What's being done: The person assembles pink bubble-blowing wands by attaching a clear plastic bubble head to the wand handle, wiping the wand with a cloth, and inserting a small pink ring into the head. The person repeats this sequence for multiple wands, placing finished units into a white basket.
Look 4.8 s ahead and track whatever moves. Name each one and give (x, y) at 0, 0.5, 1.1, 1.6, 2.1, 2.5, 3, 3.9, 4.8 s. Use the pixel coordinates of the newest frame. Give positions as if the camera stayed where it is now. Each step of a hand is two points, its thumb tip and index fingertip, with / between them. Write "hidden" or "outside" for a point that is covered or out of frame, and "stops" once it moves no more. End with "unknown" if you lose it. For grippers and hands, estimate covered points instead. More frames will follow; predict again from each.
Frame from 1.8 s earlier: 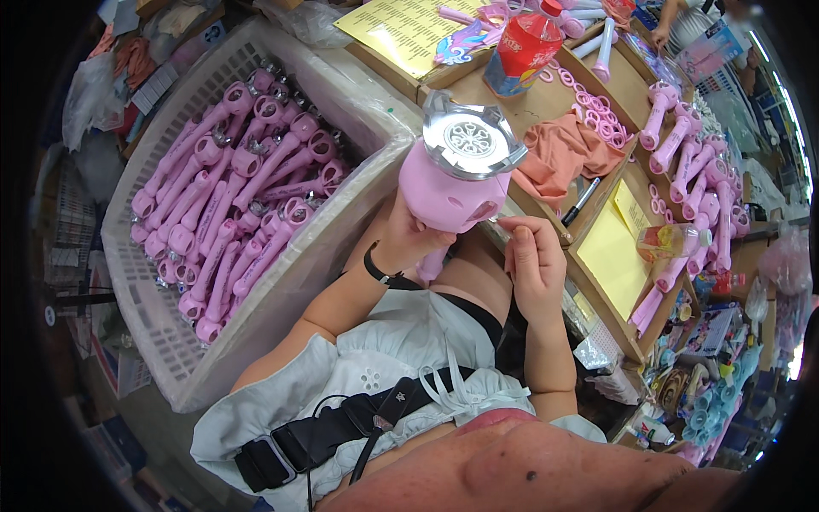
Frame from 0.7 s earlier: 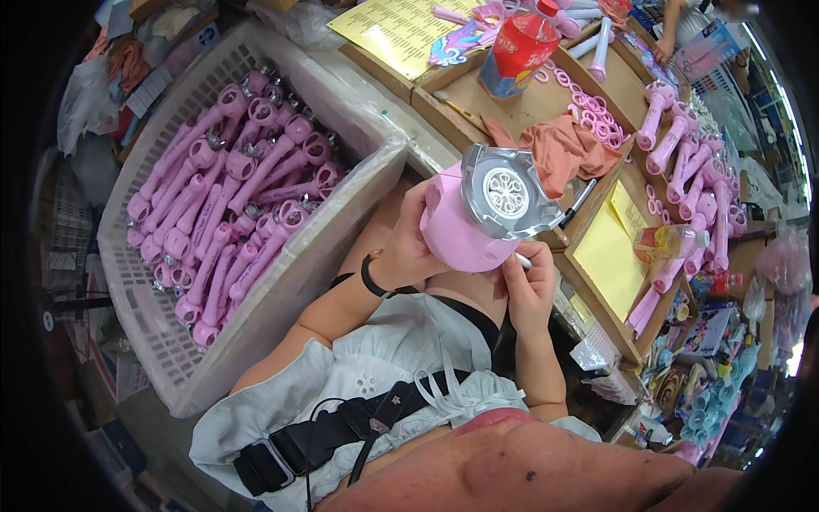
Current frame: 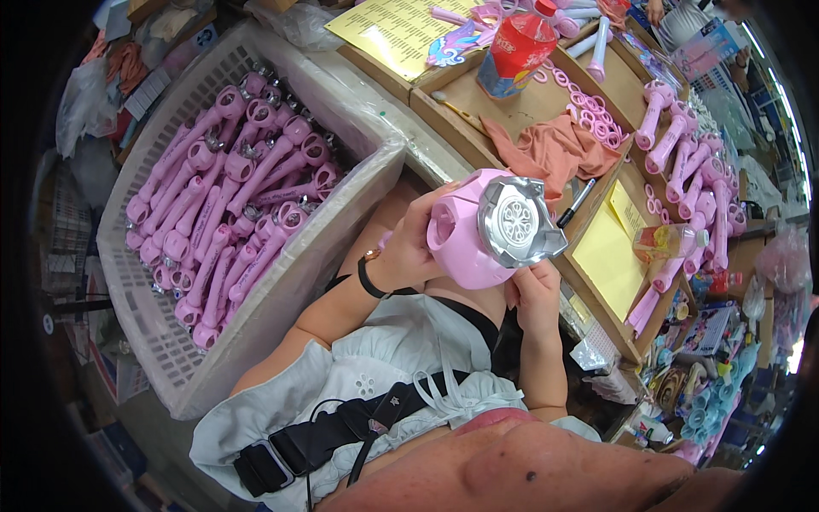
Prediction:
pink wand with silver crown: (471, 233) (437, 175) (436, 191) (440, 196) (458, 188) (448, 195) (416, 216) (411, 220) (420, 223)
small white-handled blade: (504, 269) (465, 288) (466, 301) (472, 305) (488, 291) (481, 294) (469, 304) (602, 238) (602, 238)
left hand: (470, 265)/(450, 188) (437, 179)/(455, 157) (404, 166)/(452, 146) (420, 185)/(453, 160) (420, 149)/(395, 117) (435, 154)/(405, 118) (354, 173)/(441, 161) (344, 180)/(424, 162) (355, 181)/(429, 168)
right hand: (512, 257)/(500, 265) (426, 292)/(458, 282) (425, 309)/(456, 298) (432, 310)/(460, 301) (453, 297)/(484, 290) (450, 302)/(478, 282) (459, 310)/(467, 295) (619, 212)/(625, 195) (624, 217)/(628, 200)

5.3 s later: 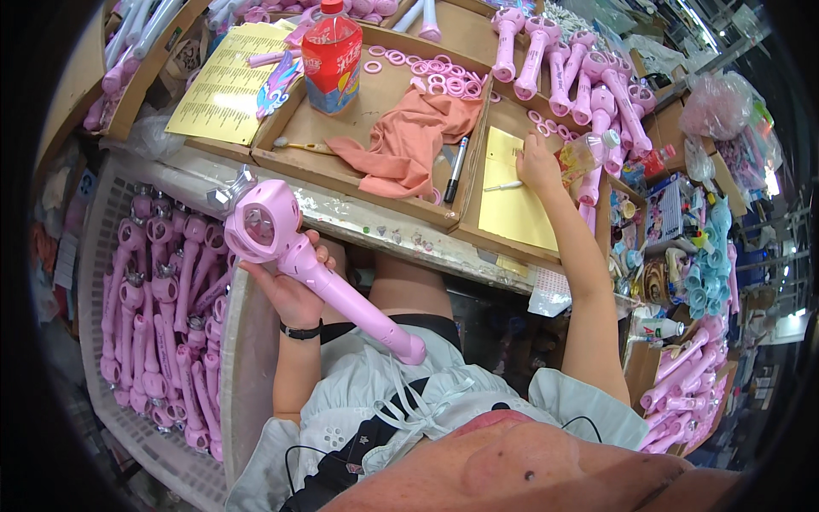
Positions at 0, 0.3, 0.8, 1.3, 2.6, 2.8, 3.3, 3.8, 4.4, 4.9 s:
pink wand with silver crown: (311, 271) (311, 271) (313, 272) (315, 274) (315, 273) (317, 273) (289, 276) (311, 259) (309, 271) (310, 269)
right hand: (522, 154)/(528, 143) (522, 159)/(531, 148) (522, 162)/(530, 125) (523, 163)/(525, 137) (522, 157)/(527, 144) (521, 163)/(531, 148) (534, 160)/(537, 149) (462, 243)/(459, 234) (416, 245)/(420, 237) (415, 245)/(419, 238)

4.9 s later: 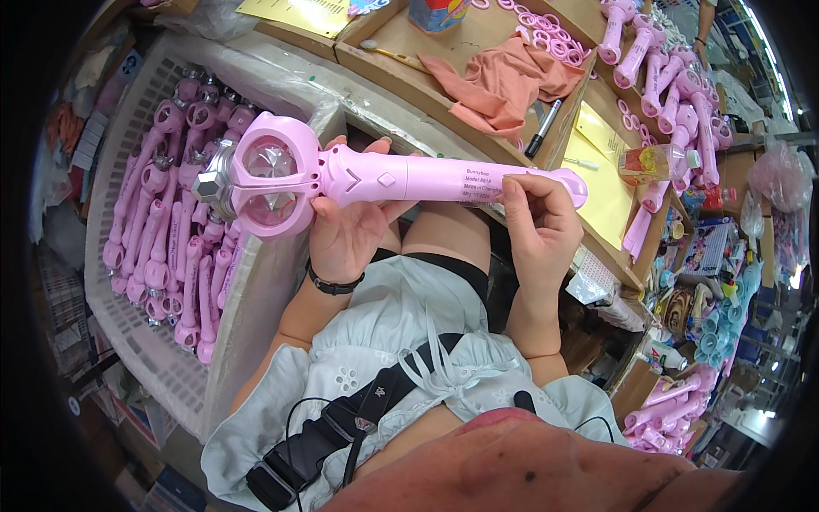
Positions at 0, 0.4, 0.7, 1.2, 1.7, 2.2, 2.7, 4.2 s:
pink wand with silver crown: (384, 179) (385, 177) (382, 180) (343, 179) (426, 68) (429, 99) (420, 126) hidden
clear printed label sticker: (480, 186) (479, 184) (478, 185) (458, 197) (445, 192) (436, 188) (426, 215) hidden
right hand: (505, 186)/(509, 180) (504, 186)/(510, 180) (492, 188)/(507, 181) (508, 218)/(540, 172) (421, 216)/(441, 182) (422, 249)/(428, 212) (414, 276)/(413, 243) (668, 69)/(665, 80)

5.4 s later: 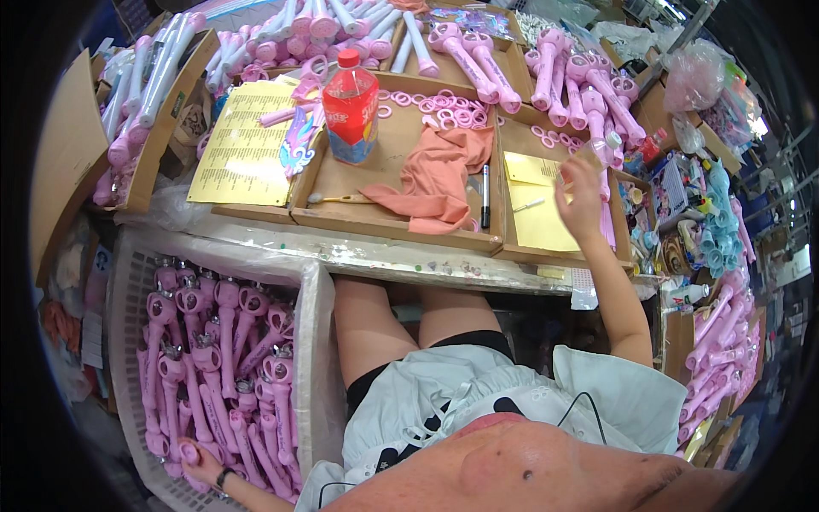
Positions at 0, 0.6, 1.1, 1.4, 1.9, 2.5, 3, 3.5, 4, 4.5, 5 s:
pink wand with silver crown: hidden (148, 393) (191, 386) (198, 389) (233, 315) (411, 218) (461, 267) (457, 222) (318, 286) (339, 298) (334, 300)
salmon-orange cloth: (438, 179) (438, 179) (438, 179) (438, 179) (438, 179) (454, 227) (432, 232) (412, 253) (397, 297) (445, 376) (448, 362)
clear bottle of yellow drink: (584, 164) (568, 140) (530, 134) stops
left hand: (180, 451)/(176, 441) (273, 424)/(235, 386) (317, 416)/(277, 382) (326, 397)/(284, 362) (371, 392)/(341, 358) (427, 337)/(410, 307) (443, 391)/(459, 347) (360, 319)/(385, 298) (282, 295)/(296, 256) (276, 265)/(298, 252) (246, 297)/(284, 255)
right hand: (559, 183)/(566, 166) (550, 141)/(585, 122) (539, 193)/(544, 161) (543, 218)/(543, 190) (497, 193)/(500, 178) (410, 257)/(422, 229) (492, 210)/(437, 183) (428, 249)/(419, 234) (411, 342)/(409, 306) (456, 332)/(424, 350) (451, 330)/(438, 329)

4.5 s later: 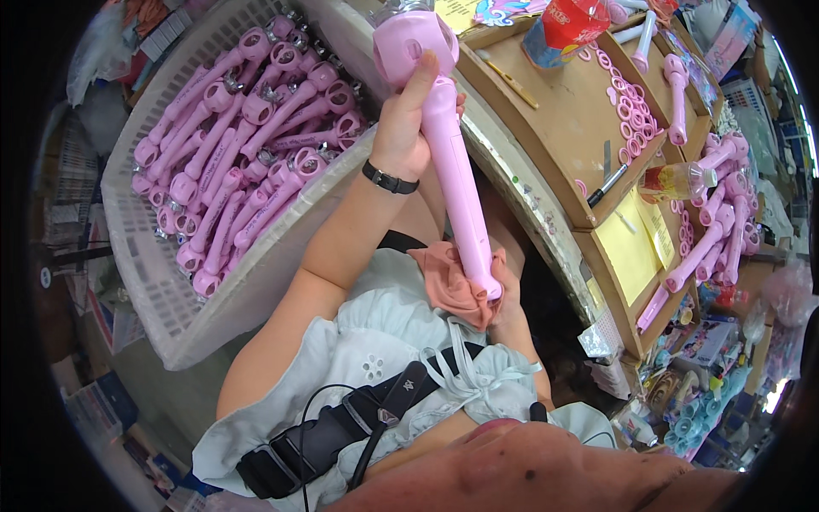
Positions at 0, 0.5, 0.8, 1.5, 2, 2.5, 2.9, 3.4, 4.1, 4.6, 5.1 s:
pink wand with silver crown: (443, 134) (436, 132) (420, 130) (459, 177) (482, 175) (497, 215) (499, 215) (494, 208) (503, 218) (501, 200) (491, 202)
salmon-orange cloth: (454, 284) (467, 276) (474, 268) (543, 206) (556, 176) (522, 127) (525, 134) (573, 199) (537, 129) (548, 212) (533, 227)
left hand: (422, 57)/(442, 71) (370, 56)/(427, 63) (326, 74)/(422, 59) (463, 115)/(495, 148) (499, 174)/(480, 128) (508, 204)/(518, 183) (512, 236)/(517, 183) (506, 182)/(501, 135) (513, 210)/(519, 178) (515, 208)/(504, 141) (499, 173)/(499, 134)
right hand: (500, 257)/(457, 248) (495, 252)/(484, 243) (473, 263)/(482, 231) (500, 229)/(527, 181) (520, 155)/(582, 149) (583, 163)/(570, 130) (615, 195)/(573, 121) (566, 198)/(582, 176) (613, 174)/(567, 136) (606, 161)/(558, 135) (598, 182)/(553, 144)

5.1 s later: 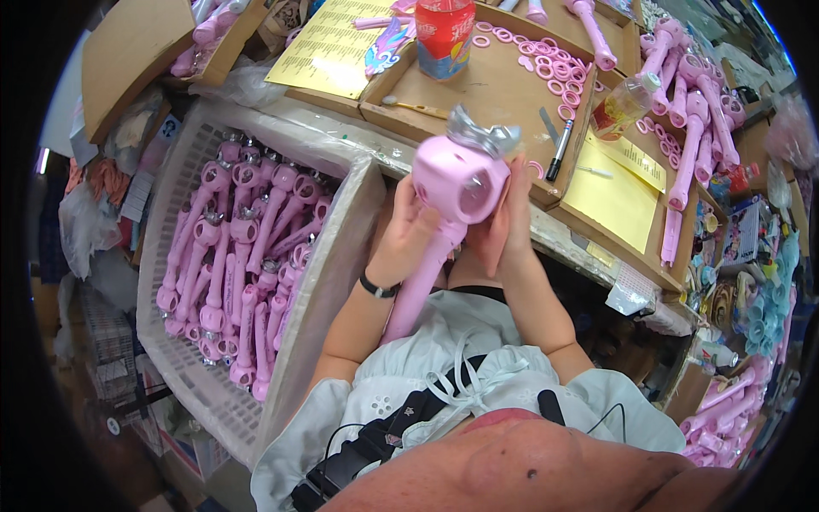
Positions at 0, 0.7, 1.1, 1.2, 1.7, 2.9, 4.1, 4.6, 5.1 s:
pink wand with silver crown: (442, 230) (394, 225) (415, 166) (414, 176) (426, 199) (419, 196) (400, 239) (409, 237) (410, 234)
salmon-orange cloth: (496, 230) (510, 123) stops
left hand: (432, 204)/(426, 167) (344, 198)/(406, 174) (413, 182)/(416, 153) (430, 191)/(418, 164) (367, 167)/(387, 139) (388, 174)/(350, 152) (316, 230)/(388, 177) (329, 224)/(399, 177) (333, 221)/(400, 177)
right hand: (528, 161)/(472, 150) (499, 139)/(522, 104) (427, 276)/(436, 249) (433, 278)/(442, 252) (456, 306)/(453, 285) (463, 288)/(468, 252) (628, 153)/(634, 143) stops

